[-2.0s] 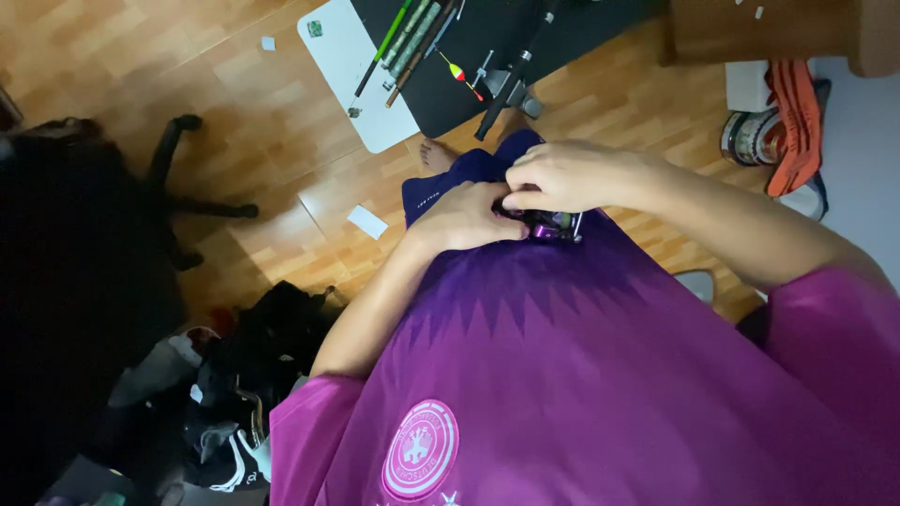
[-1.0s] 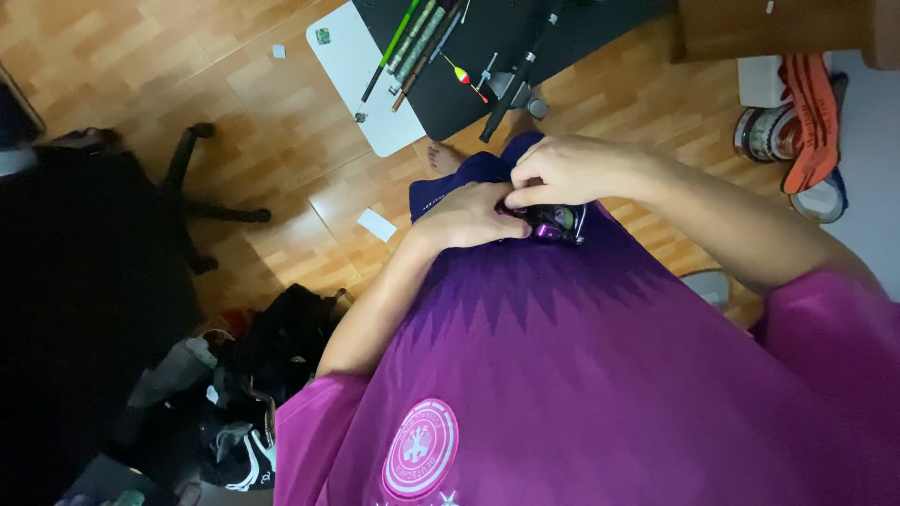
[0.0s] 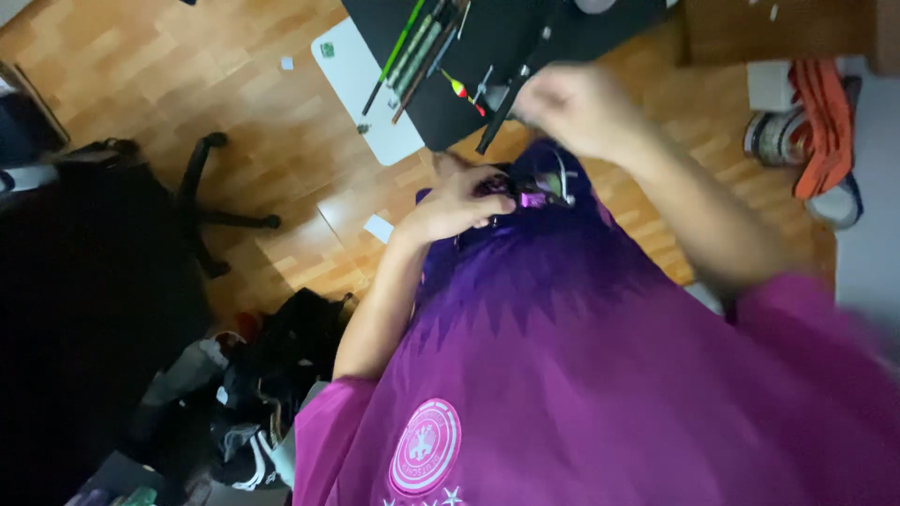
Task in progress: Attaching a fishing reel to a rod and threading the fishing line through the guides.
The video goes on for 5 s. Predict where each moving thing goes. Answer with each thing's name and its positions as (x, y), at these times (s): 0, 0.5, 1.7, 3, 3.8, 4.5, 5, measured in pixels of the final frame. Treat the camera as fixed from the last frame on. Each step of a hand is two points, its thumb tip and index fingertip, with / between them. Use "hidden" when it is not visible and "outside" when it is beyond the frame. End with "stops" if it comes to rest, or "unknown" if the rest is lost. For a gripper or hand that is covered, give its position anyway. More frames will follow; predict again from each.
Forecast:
black and purple spinning reel with green line: (536, 191) (577, 87) (579, 101) (553, 106) (538, 118) (614, 107) (747, 16)
left hand: (511, 209)/(508, 189) (570, 133)/(568, 112) (563, 163)/(544, 151) (528, 139)/(522, 159) (521, 158)/(506, 174) (571, 144)/(532, 77) (719, 85)/(685, 89)
right hand: (522, 102)/(526, 103) (614, 132)/(613, 25) (574, 106)/(568, 50) (548, 104)/(553, 62) (535, 114)/(531, 72) (623, 123)/(615, 50) (756, 7)/outside

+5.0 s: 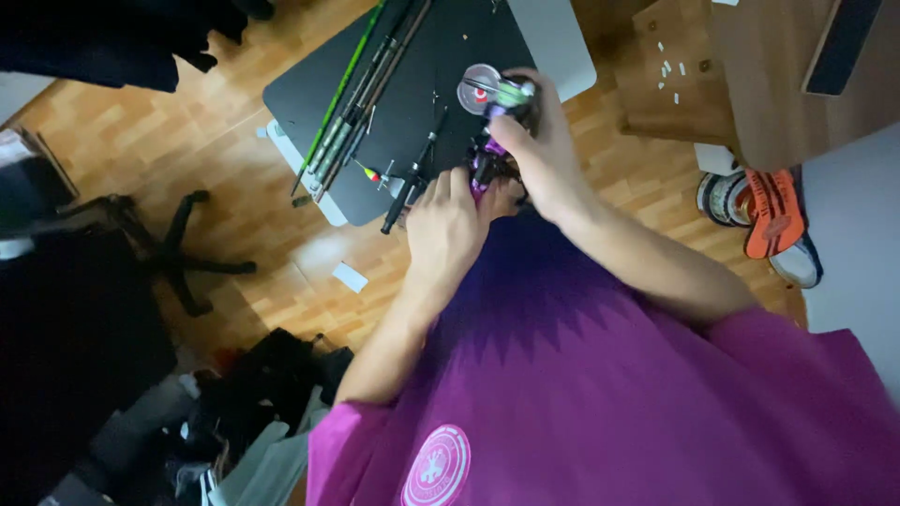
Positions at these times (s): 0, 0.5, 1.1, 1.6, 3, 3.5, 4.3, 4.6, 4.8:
black and purple spinning reel with green line: (499, 129) (397, 145) (314, 176) (264, 158) (315, 246) (313, 251) (303, 261) (328, 248) (315, 252)
left hand: (493, 185)/(465, 188) (428, 193)/(432, 185) (351, 233)/(356, 222) (316, 215)/(325, 210) (292, 314)/(314, 313) (286, 327)/(307, 320) (294, 313)/(319, 319) (297, 307)/(315, 319) (277, 321)/(307, 318)
right hand: (493, 126)/(507, 81) (507, 224)/(501, 159) (398, 185)/(419, 164) (328, 294)/(321, 278) (376, 175)/(379, 177) (458, 68)/(480, 106) (303, 223)/(296, 203) (347, 199)/(344, 211) (337, 220)/(325, 200)

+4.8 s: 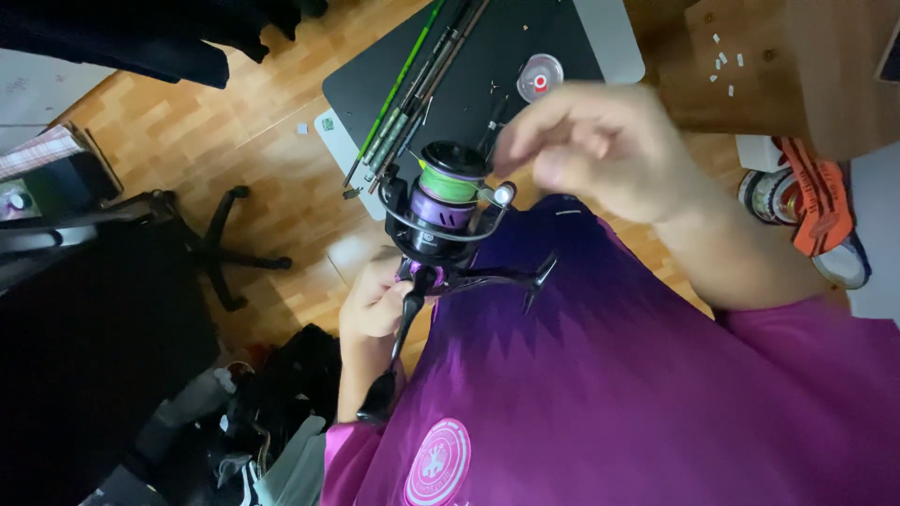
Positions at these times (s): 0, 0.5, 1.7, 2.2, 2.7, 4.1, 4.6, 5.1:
black and purple spinning reel with green line: (439, 222) (436, 228) (469, 198) (456, 203) (451, 194) (463, 199) (450, 188) (438, 185)
left hand: (410, 290)/(424, 291) (413, 292)/(423, 304) (458, 260)/(450, 268) (449, 262)/(439, 269) (444, 254)/(435, 255) (458, 253)/(444, 253) (448, 241)/(437, 238) (418, 227)/(403, 202)
right hand: (542, 167)/(523, 148) (509, 200)/(492, 177) (596, 128)/(576, 144) (679, 95)/(665, 90) (688, 56)/(691, 30) (532, 145)/(532, 158) (576, 234)/(590, 234) (822, 275)/(811, 279)

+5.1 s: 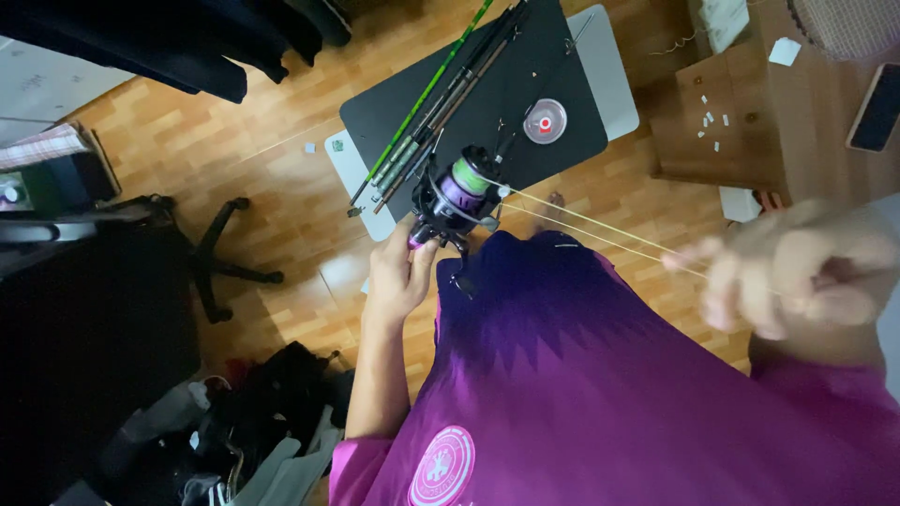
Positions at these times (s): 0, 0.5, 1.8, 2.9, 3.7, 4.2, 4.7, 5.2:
black and purple spinning reel with green line: (456, 201) (328, 148) (490, 261) (508, 244) (507, 243) (505, 237) (519, 240) (517, 230)
left hand: (433, 239)/(420, 214) (329, 202)/(332, 192) (441, 291)/(442, 264) (459, 275)/(462, 253) (466, 274)/(465, 254) (473, 270)/(458, 267) (479, 270)/(473, 251) (483, 264)/(474, 254)
right hand: (817, 302)/(805, 308) (728, 254)/(719, 247) (541, 227)/(530, 233) (571, 240)/(568, 230) (570, 246)/(568, 242) (546, 229)/(549, 221) stops

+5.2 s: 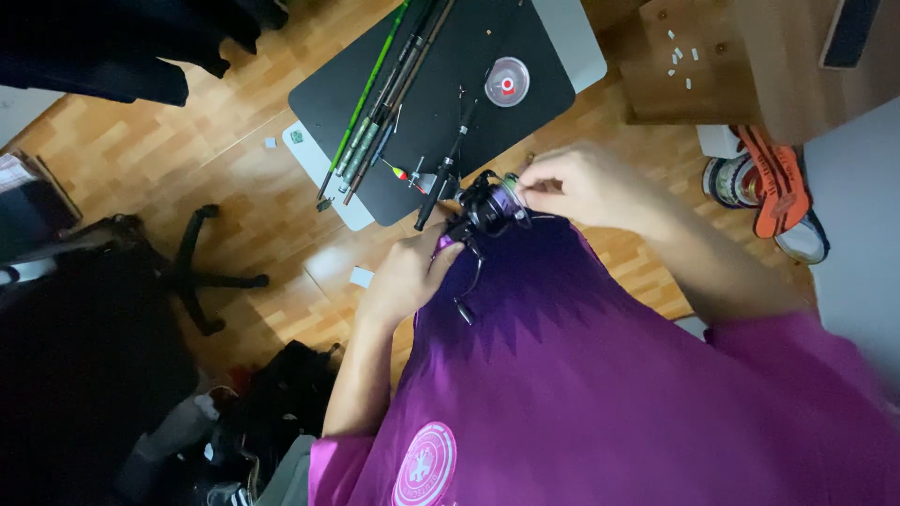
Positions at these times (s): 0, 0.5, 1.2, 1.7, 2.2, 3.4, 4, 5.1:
black and purple spinning reel with green line: (489, 208) (503, 220) (488, 191) (506, 230) (494, 165) (390, 167) (409, 115) (426, 109)
left hand: (460, 249)/(449, 238) (463, 255)/(452, 224) (458, 234)/(446, 216) (463, 259)/(467, 259) (463, 201)/(465, 200) (405, 172)/(399, 159) (424, 126)/(410, 109) (445, 128)/(410, 102)
right hand: (525, 202)/(521, 195) (525, 188)/(520, 186) (531, 192)/(530, 189) (515, 192)/(522, 191) (510, 186)/(492, 119) (457, 96)/(463, 92) (471, 84)/(474, 73) outside

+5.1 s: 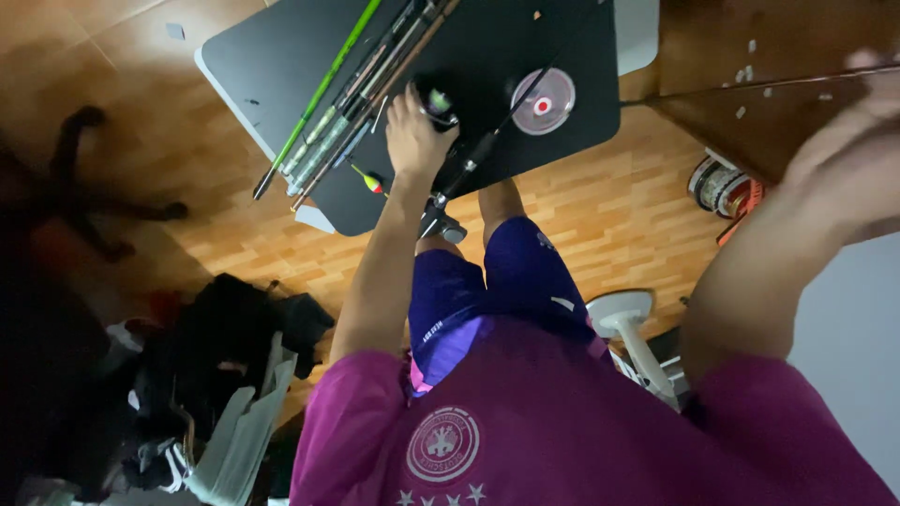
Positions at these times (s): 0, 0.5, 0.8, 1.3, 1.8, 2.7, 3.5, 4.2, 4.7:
thin dark rod tip section with line guides: (766, 83) (770, 68) (736, 32) (614, 68) (686, 75) (549, 172) (496, 181) (587, 162) hidden
left hand: (456, 132)/(409, 80) (544, 157)/(536, 123) (593, 169)/(602, 161) (526, 156)/(555, 150) (424, 239)/(403, 222) (386, 192)/(395, 172) (385, 169)/(383, 180) (369, 192)/(364, 188) (407, 190)/(407, 179)
right hand: outside (890, 14)/outside (794, 60)/(753, 24) (605, 98)/(596, 74) (664, 106)/(663, 82) (496, 194)/(493, 207) (467, 186)/(460, 205) (596, 146)/(588, 133) (642, 18)/(631, 33)

